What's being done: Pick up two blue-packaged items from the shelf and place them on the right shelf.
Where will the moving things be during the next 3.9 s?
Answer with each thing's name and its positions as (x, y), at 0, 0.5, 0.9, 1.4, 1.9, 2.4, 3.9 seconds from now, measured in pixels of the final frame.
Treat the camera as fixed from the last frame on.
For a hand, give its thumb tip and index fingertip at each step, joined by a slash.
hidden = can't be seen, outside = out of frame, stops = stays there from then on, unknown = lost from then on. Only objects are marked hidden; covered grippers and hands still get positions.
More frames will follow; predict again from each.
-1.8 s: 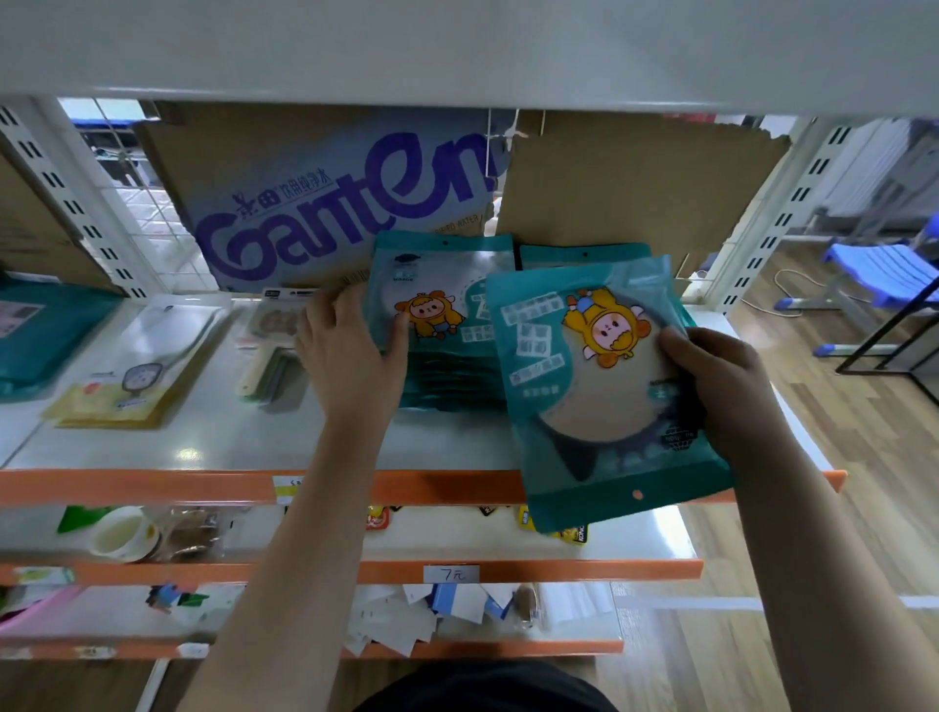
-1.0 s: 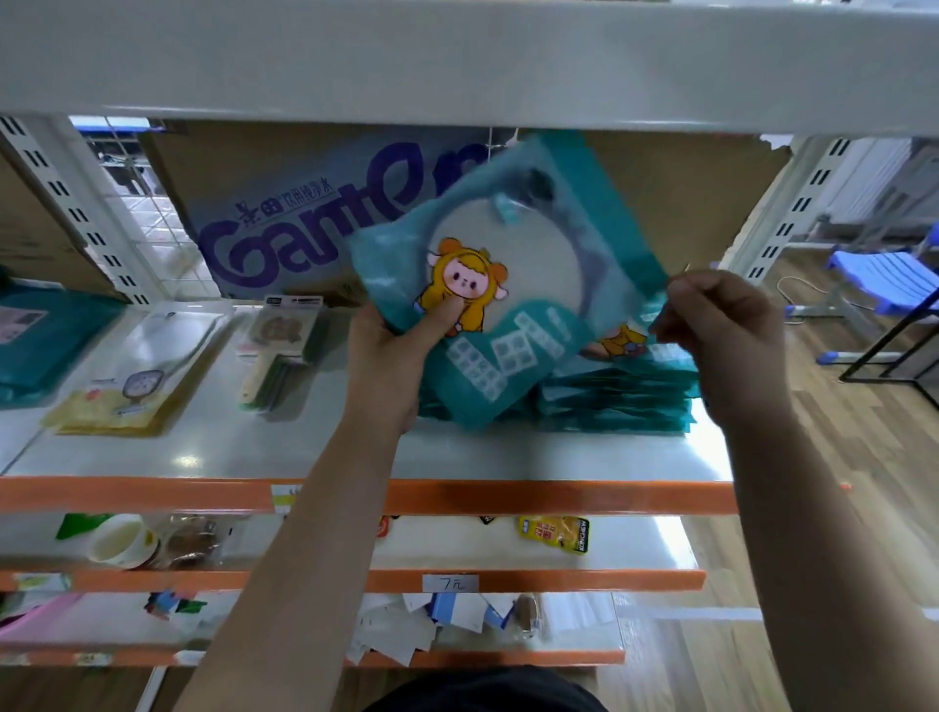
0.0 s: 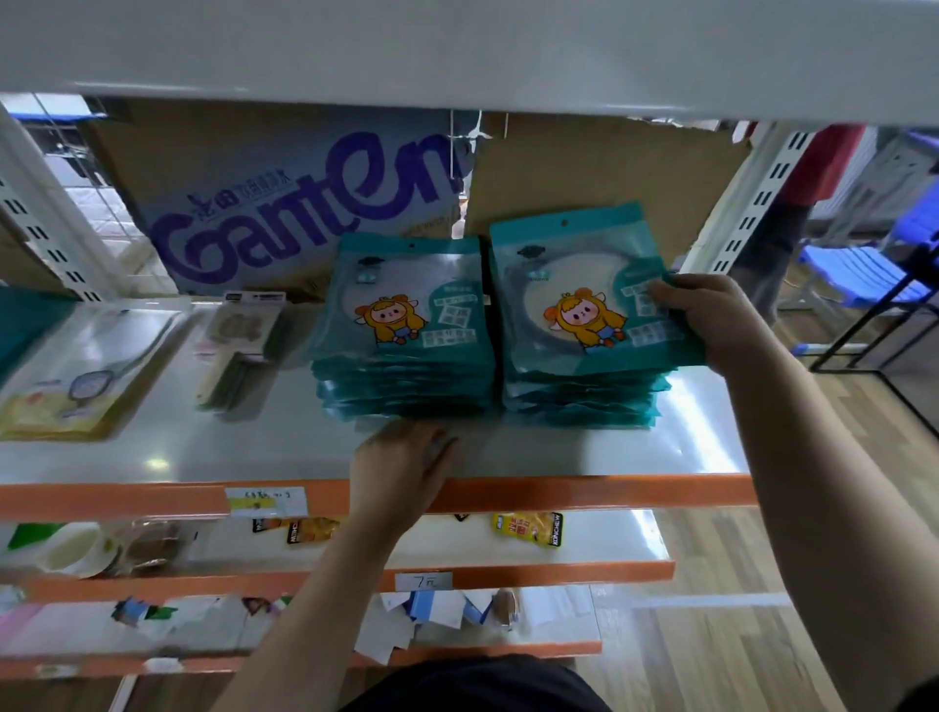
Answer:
teal packet with gray mirror: (590, 294) (575, 302) (571, 304) (532, 279) stops
left hand: (453, 438)/(440, 436) (442, 439)/(429, 441) (441, 442)/(429, 445) (410, 433)/(402, 430) (53, 459)/(63, 447) outside outside
right hand: (647, 291)/(640, 293) (626, 291)/(649, 280) (626, 293)/(646, 290) (571, 298)/(573, 275) (225, 362)/(227, 339) outside outside

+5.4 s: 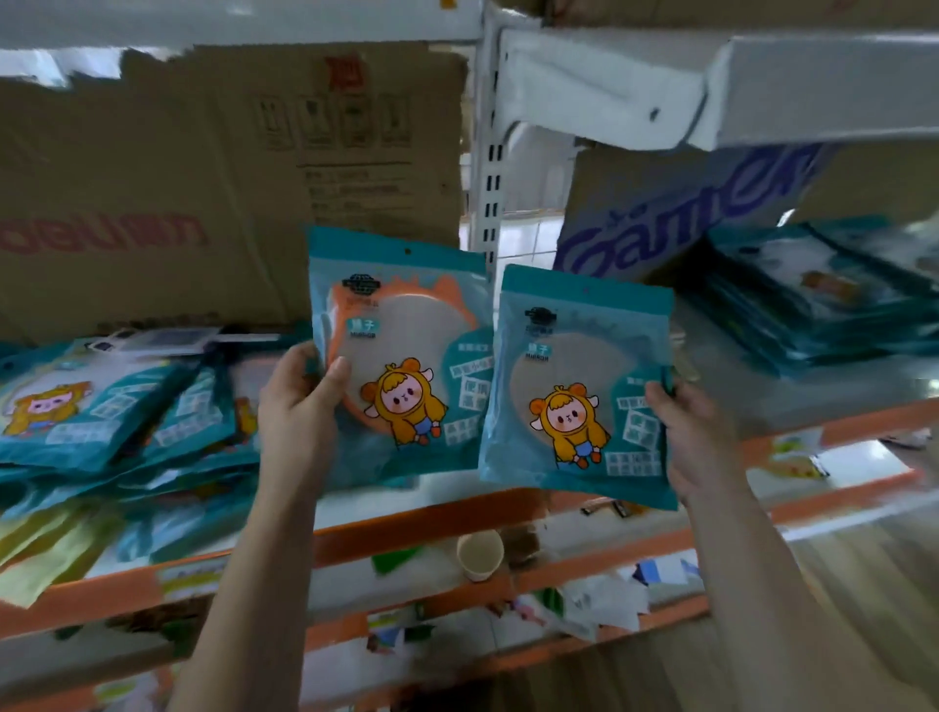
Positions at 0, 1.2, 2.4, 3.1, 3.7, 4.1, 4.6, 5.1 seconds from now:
teal packet with gray mirror: (580, 385) outside outside outside outside outside outside outside
teal packet with orange mirror: (403, 360) (837, 278) (820, 267) (805, 269) (798, 272) stops
left hand: (341, 359)/(347, 351) (802, 265)/(781, 238) (809, 267)/(785, 277) (791, 266)/(778, 279) (905, 280)/(874, 272) (909, 357)/(874, 358) (904, 361)/(869, 363) (899, 363)/(867, 366)
right hand: (644, 383)/(636, 380) outside outside outside outside outside outside outside

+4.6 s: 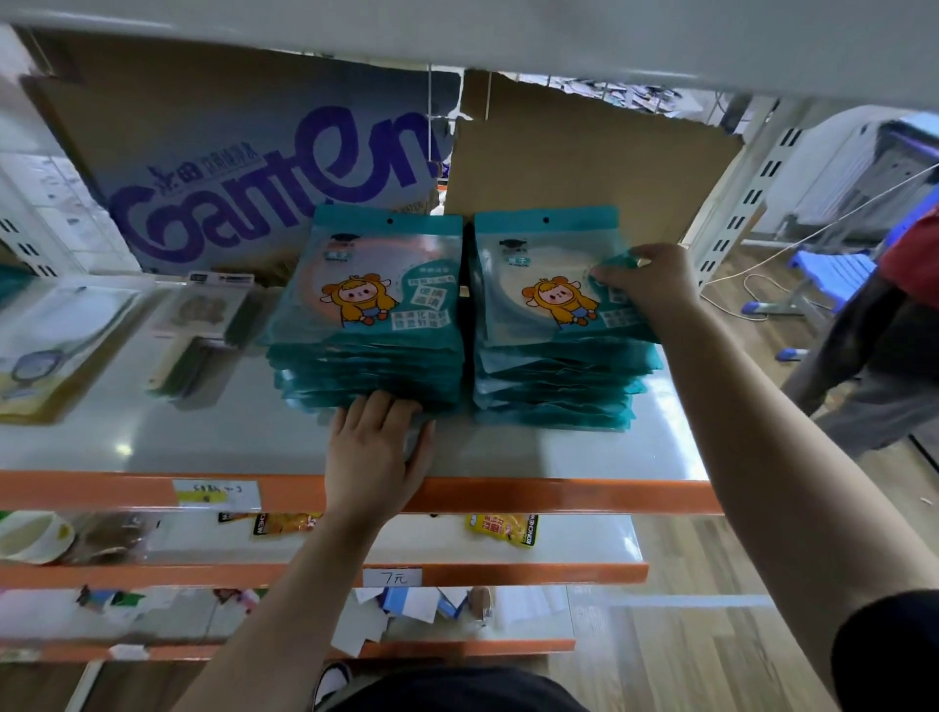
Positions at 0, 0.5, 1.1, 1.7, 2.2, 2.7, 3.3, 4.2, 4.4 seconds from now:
left hand: (425, 419)/(410, 413) (422, 420)/(408, 417) (421, 419)/(409, 414) (122, 430)/(131, 420) outside outside outside outside outside
right hand: (590, 267)/(632, 250) (588, 271)/(624, 277) (589, 277)/(607, 264) (242, 345)/(232, 339) outside outside outside outside outside

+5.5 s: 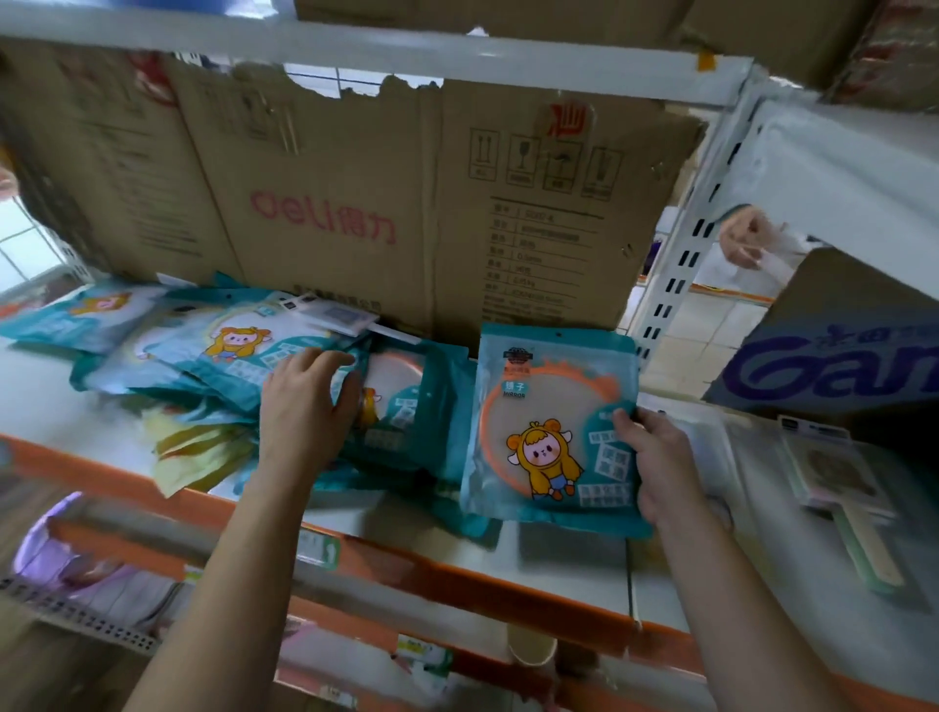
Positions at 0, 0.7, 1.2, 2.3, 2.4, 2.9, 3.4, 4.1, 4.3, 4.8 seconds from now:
teal packet with orange mirror: (555, 430) (456, 421) (472, 427) outside outside outside outside outside outside outside
teal packet with yellow mirror: (249, 346) (266, 347) (265, 347) (773, 536) (858, 572) outside outside outside outside outside
left hand: (353, 372)/(346, 364) (282, 355)/(227, 345) (202, 301)/(187, 321) (716, 501)/(721, 496) (799, 537)/(817, 543) outside outside outside outside outside
right hand: (611, 414)/(606, 410) (502, 402)/(498, 401) (518, 410)/(516, 408) outside outside outside outside outside outside outside

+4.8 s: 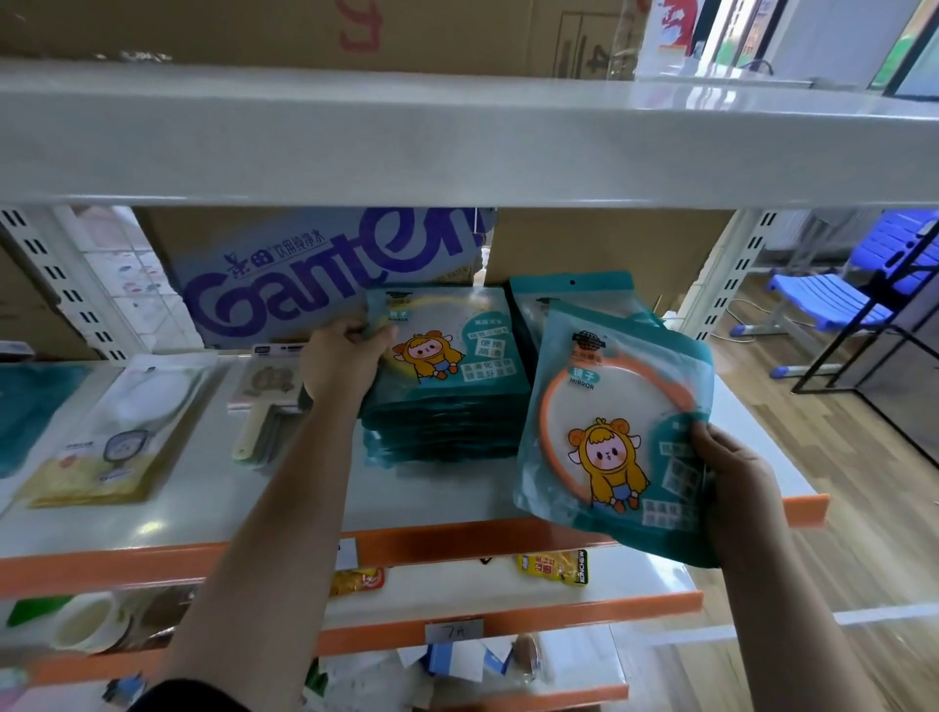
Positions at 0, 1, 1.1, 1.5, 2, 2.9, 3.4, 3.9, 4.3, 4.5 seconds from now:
teal packet with orange mirror: (616, 430) (632, 337) (623, 332) (603, 331) (593, 330) (579, 336) stops
left hand: (393, 322)/(366, 327) (487, 450)/(470, 456) (487, 465)/(470, 468) (481, 468)/(465, 466) (479, 468)/(462, 468) (119, 549)/(125, 535) outside outside outside outside
right hand: (687, 426)/(667, 433) (680, 309)/(682, 322) (667, 303)/(672, 315) (640, 321)/(654, 318) (635, 317)/(653, 311) (261, 449)/(250, 443) outside outside outside outside

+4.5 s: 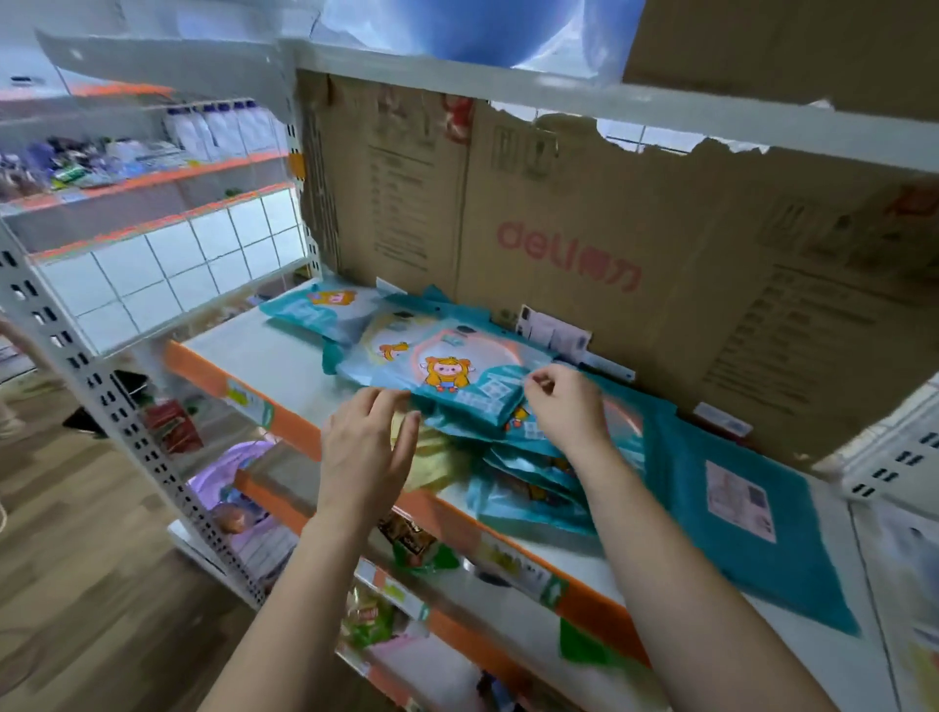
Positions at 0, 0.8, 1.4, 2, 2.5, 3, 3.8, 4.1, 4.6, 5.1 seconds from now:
teal packet with orange mirror: (462, 370) (463, 374) (529, 378) (673, 459) outside outside outside hidden hidden hidden
teal packet with yellow mirror: (389, 344) (389, 344) (413, 340) (475, 241) (867, 532) outside outside outside outside outside
left hand: (415, 412)/(406, 402) (363, 338)/(362, 328) (382, 322)/(379, 329) (413, 264)/(411, 248) (789, 513)/(784, 517) outside outside outside outside outside
right hand: (527, 377)/(527, 383) (498, 395)/(525, 369) (590, 391)/(581, 391) (762, 512)/(740, 503) outside outside unknown

